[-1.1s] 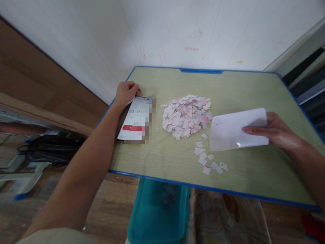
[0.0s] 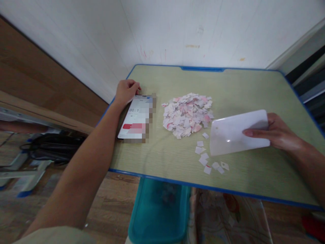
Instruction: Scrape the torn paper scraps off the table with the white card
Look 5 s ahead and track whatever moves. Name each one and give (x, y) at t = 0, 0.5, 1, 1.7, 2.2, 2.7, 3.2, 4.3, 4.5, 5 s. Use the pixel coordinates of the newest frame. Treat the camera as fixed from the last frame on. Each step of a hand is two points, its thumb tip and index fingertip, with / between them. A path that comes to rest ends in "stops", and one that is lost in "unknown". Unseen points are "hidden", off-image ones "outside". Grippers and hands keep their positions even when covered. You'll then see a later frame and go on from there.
white plastic card: (240, 133) (242, 134) (241, 133) (244, 126) (239, 131) (242, 126) (238, 132) (233, 126) (228, 133) (223, 144)
right hand: (241, 136)/(242, 129) (244, 136)/(244, 129) (242, 134)/(243, 129) (244, 128)/(246, 122) (240, 133)/(241, 129) (243, 127)/(246, 124) (240, 133)/(240, 128) (234, 131)/(234, 124) (233, 140)/(231, 131) (226, 150)/(227, 149)

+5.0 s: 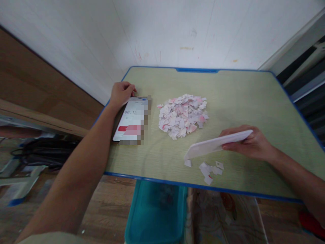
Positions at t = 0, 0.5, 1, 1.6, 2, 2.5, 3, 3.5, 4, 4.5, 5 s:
white plastic card: (217, 144) (236, 143) (245, 139) (236, 157) (233, 156) (242, 133) (276, 146) (217, 158) (193, 170) (197, 174) (238, 102)
right hand: (221, 150)/(222, 149) (239, 144)/(238, 138) (247, 138)/(248, 133) (241, 150)/(238, 144) (239, 151)/(235, 146) (244, 133)/(243, 127) (275, 152)/(281, 149) (219, 164)/(219, 165) (196, 176)/(196, 179) (204, 175)/(204, 177) (240, 100)/(238, 97)

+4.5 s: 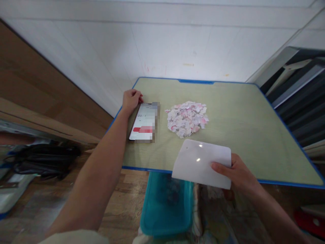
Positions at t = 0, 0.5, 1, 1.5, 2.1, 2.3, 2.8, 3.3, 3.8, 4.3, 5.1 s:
white plastic card: (203, 164) (231, 107) (218, 117) (223, 123) (225, 125) (227, 127) (232, 130) (226, 145) (225, 152) (229, 124) (204, 141)
right hand: (208, 164)/(208, 167) (232, 105)/(230, 104) (220, 119)/(220, 114) (223, 123)/(223, 120) (226, 125)/(226, 121) (227, 127)/(228, 124) (233, 129)/(234, 127) (232, 143)/(226, 140) (232, 150)/(228, 146) (229, 124)/(228, 120) (207, 141)/(206, 138)

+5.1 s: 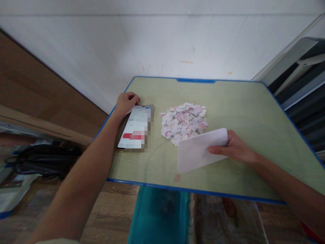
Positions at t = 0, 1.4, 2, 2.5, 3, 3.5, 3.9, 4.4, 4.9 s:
white plastic card: (202, 150) (206, 150) (208, 152) (196, 160) (198, 164) (196, 161) (212, 132) (206, 137) (212, 131)
right hand: (206, 152)/(204, 146) (208, 151)/(208, 148) (209, 152)/(210, 149) (199, 162)/(198, 160) (202, 166)/(200, 161) (200, 164)/(197, 160) (213, 134)/(215, 128) (208, 138)/(210, 132) (213, 134)/(215, 127)

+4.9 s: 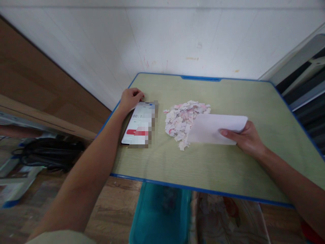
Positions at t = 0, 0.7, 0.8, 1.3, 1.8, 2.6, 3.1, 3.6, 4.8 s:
white plastic card: (217, 129) (221, 136) (225, 131) (217, 139) (232, 133) (231, 138) (234, 130) (236, 139) (238, 133)
right hand: (218, 133)/(220, 126) (220, 139)/(223, 133) (225, 133)/(228, 127) (217, 144)/(221, 145) (231, 135)/(233, 128) (233, 141)/(233, 133) (235, 134)/(236, 124) (237, 143)/(239, 136) (238, 136)/(241, 130)

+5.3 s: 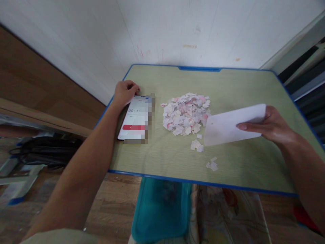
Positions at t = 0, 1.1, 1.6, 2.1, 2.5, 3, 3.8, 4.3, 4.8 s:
white plastic card: (234, 125) (235, 124) (230, 124) (235, 123) (233, 118) (226, 121) (242, 122) (227, 128) (235, 124)
right hand: (234, 130)/(235, 121) (236, 128)/(239, 119) (231, 128)/(231, 119) (235, 126)/(240, 121) (234, 122)/(238, 114) (225, 126)/(229, 119) (240, 126)/(246, 115) (229, 134)/(229, 126) (234, 131)/(236, 124)

